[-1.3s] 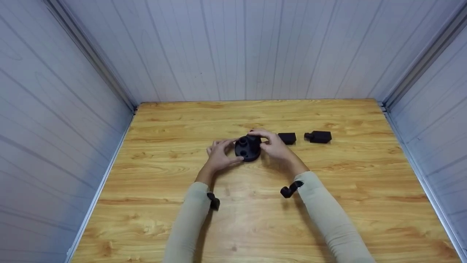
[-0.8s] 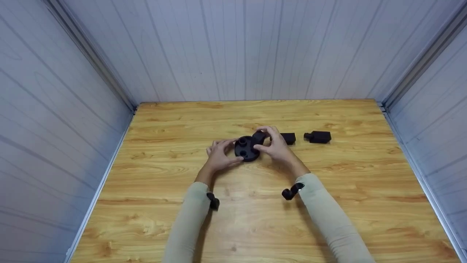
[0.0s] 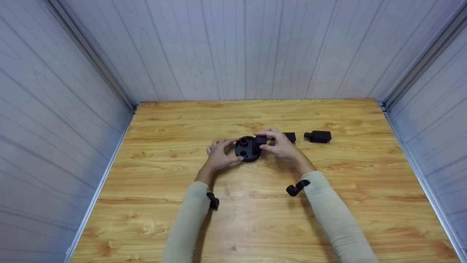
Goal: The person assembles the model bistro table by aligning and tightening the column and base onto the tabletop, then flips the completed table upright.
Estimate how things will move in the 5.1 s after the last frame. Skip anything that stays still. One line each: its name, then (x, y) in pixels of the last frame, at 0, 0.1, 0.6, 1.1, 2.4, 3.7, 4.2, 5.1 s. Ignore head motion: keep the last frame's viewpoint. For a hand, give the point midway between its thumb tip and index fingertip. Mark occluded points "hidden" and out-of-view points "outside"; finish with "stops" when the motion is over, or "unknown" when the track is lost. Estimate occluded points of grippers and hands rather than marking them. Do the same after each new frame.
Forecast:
black square leg with threaded tip: (260, 142) (260, 143) (259, 143) (260, 144) (260, 144) (253, 149) (252, 148) (245, 148)
black square leg with threaded tip: (288, 137) (288, 137) (288, 137) (288, 137) (284, 139) (283, 133) (280, 128) (286, 134)
left hand: (239, 147) (239, 147) (240, 146) (239, 145) (260, 141) (252, 148) (255, 146) (248, 146)
right hand: (255, 139) (255, 139) (254, 139) (261, 140) (286, 139) (286, 134) (283, 130) (283, 128)

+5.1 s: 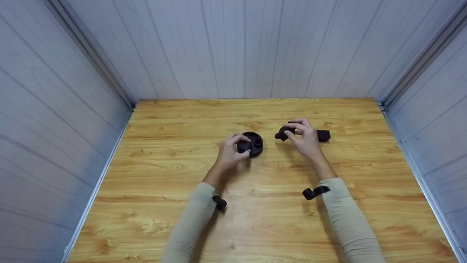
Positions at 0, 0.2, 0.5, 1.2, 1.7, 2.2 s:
black square leg with threaded tip: (285, 133) (282, 134) (277, 134) (267, 137) (263, 137) (257, 139)
left hand: (247, 144) (245, 142) (242, 141) stops
right hand: (282, 127) (279, 127) (274, 128) (261, 129) (255, 133) (251, 134)

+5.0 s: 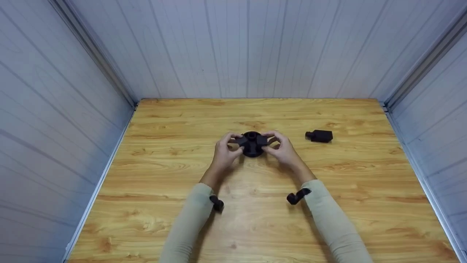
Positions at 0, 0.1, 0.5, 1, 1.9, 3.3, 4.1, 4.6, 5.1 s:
left hand: (240, 140) (241, 141) (240, 140) (240, 141) (240, 141) (240, 140) (240, 139) (241, 137) (250, 136)
right hand: (259, 139) (258, 141) (259, 138) (256, 139) (257, 132) (259, 136) (259, 141) (264, 140) (287, 135)

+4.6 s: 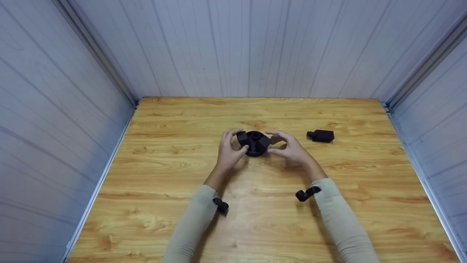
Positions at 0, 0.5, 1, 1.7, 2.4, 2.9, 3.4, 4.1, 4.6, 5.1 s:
black square leg with threaded tip: (243, 139) (244, 139) (244, 138) (244, 135) (246, 132) (247, 132) (249, 130) (250, 129) (258, 128) (260, 128)
black square leg with threaded tip: (263, 142) (265, 142) (264, 143) (262, 141) (259, 143) (258, 144) (256, 144) (255, 145) (250, 142) (249, 142)
black square leg with threaded tip: (322, 136) (322, 136) (322, 136) (322, 136) (320, 135) (321, 129) (313, 129) (298, 129) (289, 128) (288, 130)
left hand: (243, 136) (251, 135) (251, 134) (251, 134) (250, 133) (251, 134) (250, 133) (255, 142) (250, 140) (248, 140)
right hand: (265, 140) (289, 135) (301, 135) (319, 128) (323, 136) (324, 130) (316, 131) (301, 131) (292, 130) (285, 125)

